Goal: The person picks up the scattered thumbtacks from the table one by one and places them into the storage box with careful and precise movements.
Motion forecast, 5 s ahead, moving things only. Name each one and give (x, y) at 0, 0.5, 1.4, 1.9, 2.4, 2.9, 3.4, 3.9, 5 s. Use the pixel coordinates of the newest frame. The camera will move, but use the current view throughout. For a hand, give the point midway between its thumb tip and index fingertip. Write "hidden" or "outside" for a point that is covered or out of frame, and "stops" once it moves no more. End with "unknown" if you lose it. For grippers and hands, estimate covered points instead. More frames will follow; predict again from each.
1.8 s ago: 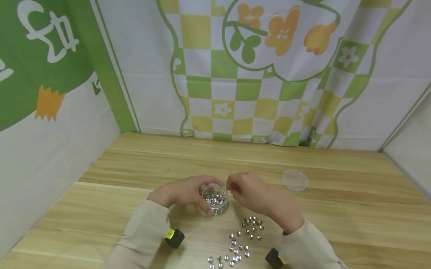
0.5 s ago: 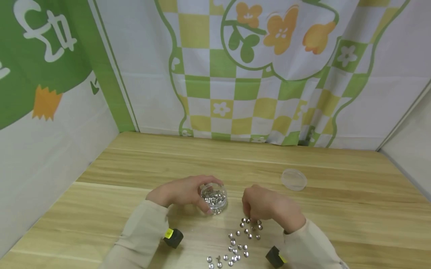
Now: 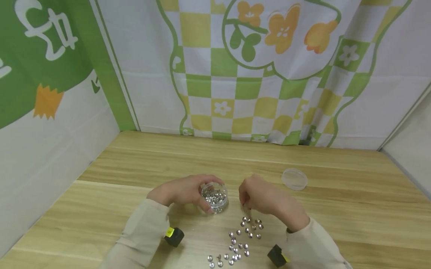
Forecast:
silver thumbtack: (244, 205) (216, 189) hidden hidden hidden hidden hidden hidden hidden
silver thumbtack: (249, 219) (249, 219) (234, 198) (225, 187) hidden hidden hidden hidden hidden
silver thumbtack: (244, 219) (244, 219) (244, 219) (244, 219) (244, 219) (243, 213) (243, 207) (219, 188) hidden
silver thumbtack: (259, 221) (259, 221) (259, 221) (259, 221) (259, 221) (259, 221) (259, 221) (259, 221) (245, 214)
right hand: (239, 204) (211, 188) (246, 218) (222, 189) (214, 186) (243, 214) (237, 204) (213, 189) (237, 211)

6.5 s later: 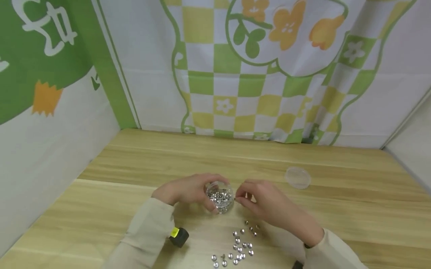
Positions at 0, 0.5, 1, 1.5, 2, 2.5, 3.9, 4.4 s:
silver thumbtack: (257, 226) (257, 226) (257, 226) (257, 226) (256, 228) (234, 199) hidden hidden
right hand: (231, 199) (239, 202) (243, 207) (222, 193) (248, 222) (230, 199) (243, 218) (220, 190)

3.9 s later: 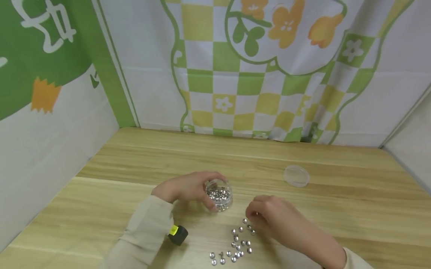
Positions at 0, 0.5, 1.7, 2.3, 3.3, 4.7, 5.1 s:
silver thumbtack: (244, 220) (244, 220) (223, 187) hidden hidden hidden hidden
silver thumbtack: (249, 227) (249, 227) (249, 227) (249, 227) (233, 197) hidden hidden
silver thumbtack: (253, 231) (253, 231) (253, 231) (253, 231) (253, 231) (242, 210) (221, 185)
right hand: (242, 216) (219, 188) (219, 189) (222, 195) (227, 198) (235, 209) (215, 185)

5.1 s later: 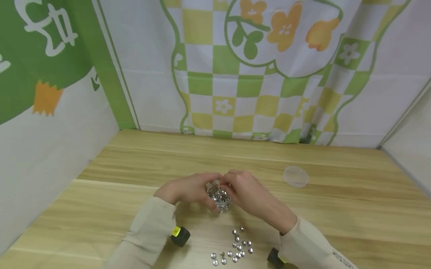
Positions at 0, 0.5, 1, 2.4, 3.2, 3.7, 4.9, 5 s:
silver thumbtack: (249, 243) (249, 243) (249, 243) (247, 243) (225, 183) hidden hidden hidden
right hand: (216, 186) (229, 215) (236, 223) (242, 241) (219, 189) (244, 250) (235, 240) (235, 236)

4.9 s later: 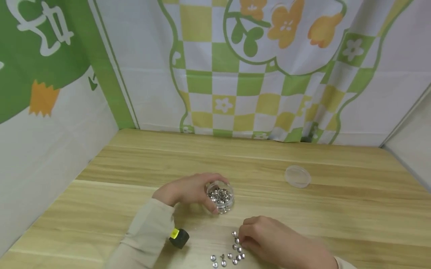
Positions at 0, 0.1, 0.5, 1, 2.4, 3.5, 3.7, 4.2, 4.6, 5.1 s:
silver thumbtack: (242, 244) (241, 243) (221, 187) hidden hidden hidden hidden hidden hidden hidden
silver thumbtack: (235, 247) (235, 247) (235, 247) (235, 247) (235, 247) (235, 247) (235, 247) (234, 247) (233, 246) (220, 190)
right hand: (235, 242) (235, 239) (216, 190) (224, 229) (233, 231) (226, 218) (216, 193) (230, 242) (230, 242) (217, 191)

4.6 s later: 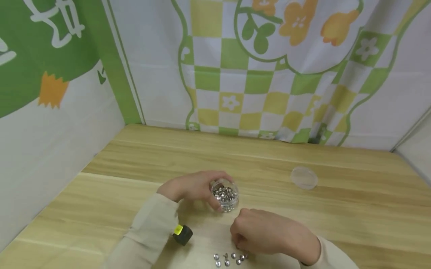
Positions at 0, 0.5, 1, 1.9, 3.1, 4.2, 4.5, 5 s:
silver thumbtack: (238, 246) (225, 188) hidden hidden hidden hidden hidden hidden
silver thumbtack: (245, 248) (245, 248) (245, 246) (236, 227) hidden hidden hidden hidden
silver thumbtack: (246, 256) (246, 256) (246, 256) (246, 256) (236, 229) hidden hidden hidden
silver thumbtack: (242, 257) (242, 257) (242, 257) (242, 257) (242, 257) (233, 188) hidden hidden
silver thumbtack: (238, 262) (238, 262) (238, 262) (238, 262) (238, 262) (238, 262) (238, 262) (230, 233)
right hand: (235, 241) (222, 189) (241, 245) (231, 227) (230, 230) (229, 195) (234, 249) (227, 230)

